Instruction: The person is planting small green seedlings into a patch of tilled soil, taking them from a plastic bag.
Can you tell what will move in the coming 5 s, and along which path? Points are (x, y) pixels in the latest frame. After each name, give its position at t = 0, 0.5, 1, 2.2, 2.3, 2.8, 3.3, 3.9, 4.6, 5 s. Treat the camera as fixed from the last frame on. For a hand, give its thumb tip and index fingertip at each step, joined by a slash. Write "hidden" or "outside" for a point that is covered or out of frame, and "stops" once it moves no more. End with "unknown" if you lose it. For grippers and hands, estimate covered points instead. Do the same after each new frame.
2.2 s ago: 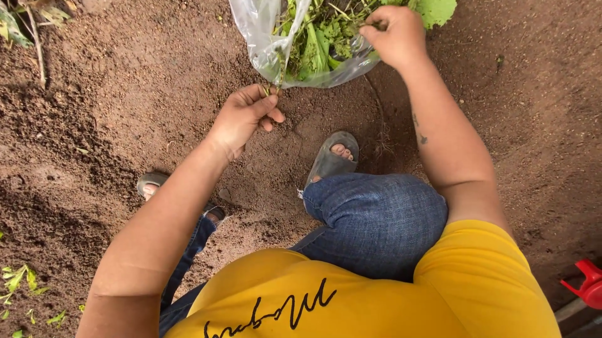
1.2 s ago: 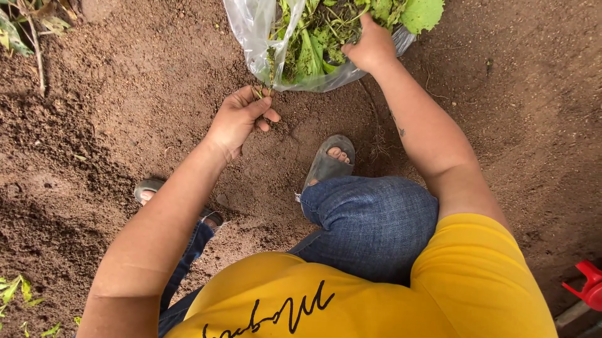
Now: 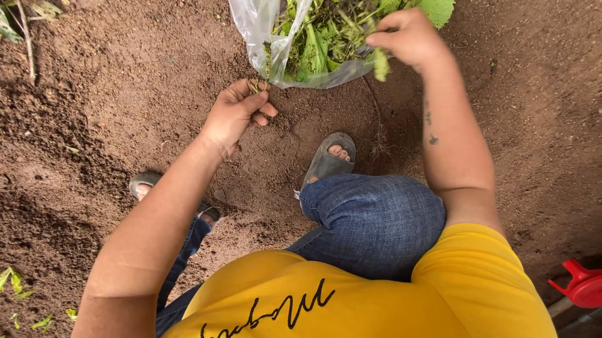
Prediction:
bunch of green seedlings: (264, 73) (263, 73) (262, 73) (273, 74) (271, 68) (288, 47) (282, 41) (266, 32) (236, 27) (278, 49)
leafy seedling with muddy roots: (374, 49) (403, 25) (388, 28) (334, 37) (332, 38) (297, 30) (290, 27) hidden hidden hidden
left hand: (266, 96)/(269, 92) (264, 97)/(268, 92) (263, 97)/(266, 91) (276, 95)/(285, 87) (274, 92)/(281, 87) (295, 64)/(303, 51) (298, 57)/(297, 45) (268, 29)/(270, 27) (239, 29)/(246, 22) (296, 76)/(292, 65)
right hand: (366, 41)/(369, 36) (410, 26)/(408, 23) (391, 24)/(392, 17) (340, 35)/(340, 34) (335, 33)/(337, 32) (302, 38)/(305, 34) (290, 35)/(301, 24) (294, 90)/(296, 42) (309, 68)/(305, 58) (303, 60)/(301, 68)

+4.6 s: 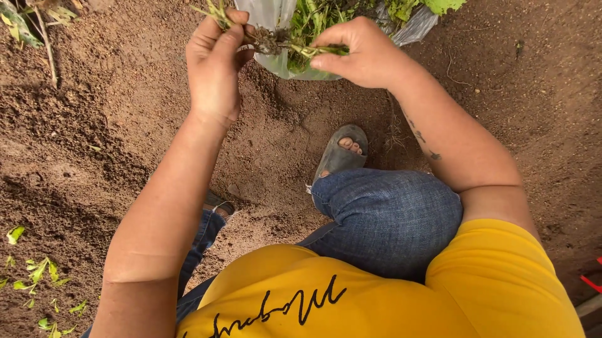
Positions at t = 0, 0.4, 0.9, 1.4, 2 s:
bunch of green seedlings: (235, 26) (279, 47) (291, 47) (289, 48) (254, 52)
left hand: (239, 29)/(245, 21) (299, 73)/(294, 62) (316, 88)/(304, 47) (311, 90)/(296, 48) (263, 69)/(268, 67)
right hand: (312, 64)/(308, 54) (304, 57)/(304, 65) (311, 38)/(299, 62) (306, 43)/(293, 72) (311, 66)/(304, 73)

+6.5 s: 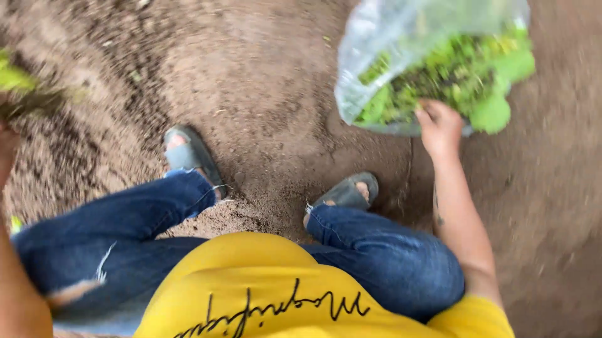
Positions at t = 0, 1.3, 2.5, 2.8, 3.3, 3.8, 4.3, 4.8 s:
bunch of green seedlings: (21, 89) outside outside outside outside outside outside outside
left hand: (25, 125)/(2, 89) outside outside outside outside outside outside outside
right hand: (419, 109)/(421, 100) outside outside outside outside outside outside (13, 228)/(12, 231)

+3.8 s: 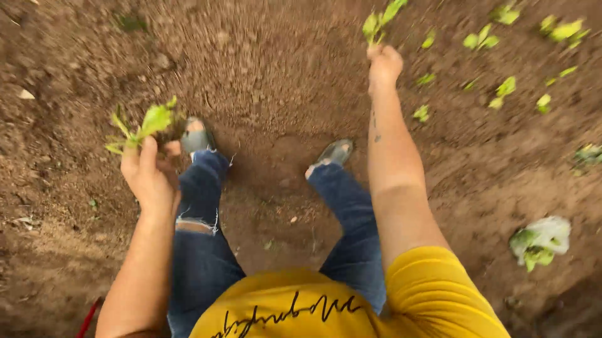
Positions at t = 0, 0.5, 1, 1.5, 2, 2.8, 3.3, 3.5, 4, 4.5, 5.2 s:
bunch of green seedlings: (143, 128) (140, 65) (134, 38) (196, 32) (268, 50) (279, 57) (271, 46) (267, 41) (250, 25) (245, 23) (253, 28)
small leafy seedling: (380, 23) (362, 53) (353, 55) (360, 57) stops
seedling with a pale oval leaf: hidden hidden hidden hidden hidden (293, 62) (313, 71) (319, 67) (369, 103) (364, 102) (359, 109)
left hand: (151, 138)/(150, 134) (125, 81)/(131, 74) (111, 46)/(117, 39) (199, 47)/(195, 37) (271, 65)/(272, 58) (278, 74)/(283, 68) (276, 60)/(276, 56) (270, 57)/(272, 52) (257, 41)/(254, 36) (249, 36)/(248, 33) (255, 42)/(255, 39)
right hand: (374, 50)/(387, 60) (359, 63)/(357, 64) (363, 57)/(361, 60) (354, 76)/(366, 73) (284, 78)/(283, 81) (286, 74)/(286, 68) (298, 76)/(300, 74) (303, 74)/(305, 72) (359, 104)/(359, 116) (352, 97)/(351, 98) (345, 100)/(344, 105)

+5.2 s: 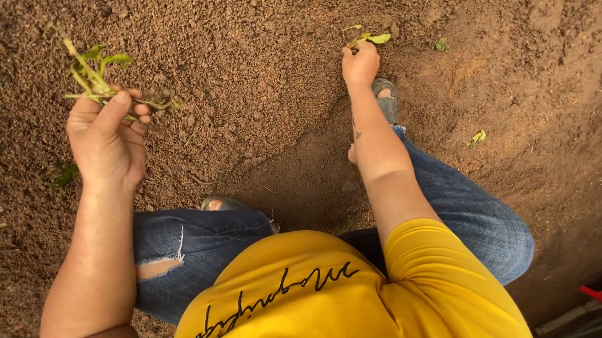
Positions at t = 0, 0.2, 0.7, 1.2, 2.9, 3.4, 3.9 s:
bunch of green seedlings: (100, 80) (114, 81) (124, 89) (127, 100) outside (3, 199) (7, 203)
left hand: (128, 93)/(120, 91) (137, 94)/(135, 92) (135, 94)/(135, 95) (153, 110)/(151, 121) (40, 228)/(33, 216) (46, 221)/(40, 209) (58, 222)/(43, 210)
right hand: (345, 47)/(348, 54) (351, 46)/(350, 48) (344, 64)/(350, 50) (221, 97)/(213, 95) unknown

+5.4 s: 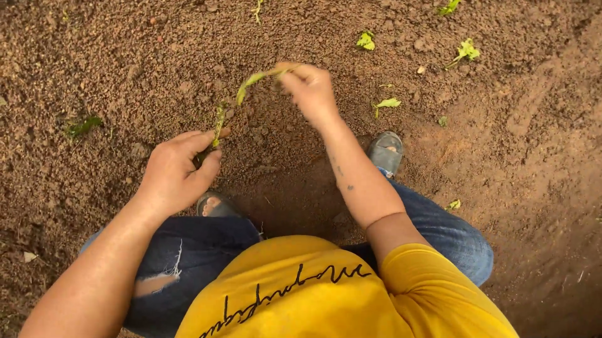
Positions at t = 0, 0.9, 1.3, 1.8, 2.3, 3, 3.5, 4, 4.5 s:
bunch of green seedlings: (219, 127) (210, 129) (176, 127) (170, 119) (149, 124) (162, 122) (166, 118) (167, 115) (180, 108)
long-stemmed seedling: (256, 79) (270, 8) (259, 16) (256, 25) (262, 22) (278, 19) (261, 29) stops
left hand: (220, 154)/(223, 138) (217, 153)/(227, 133) (191, 151)/(203, 146) (185, 149)/(193, 131) (171, 149)/(173, 130) (183, 146)/(189, 130) (188, 147)/(192, 128) (190, 145)/(192, 125) (196, 120)/(204, 116)
right hand: (280, 79)/(276, 73) (286, 45)/(298, 24) (287, 36)/(283, 41) (292, 46)/(279, 15) (270, 54)/(271, 38) (289, 46)/(289, 45) (274, 51)/(277, 51) (276, 49)/(286, 51) (240, 121)/(236, 108)

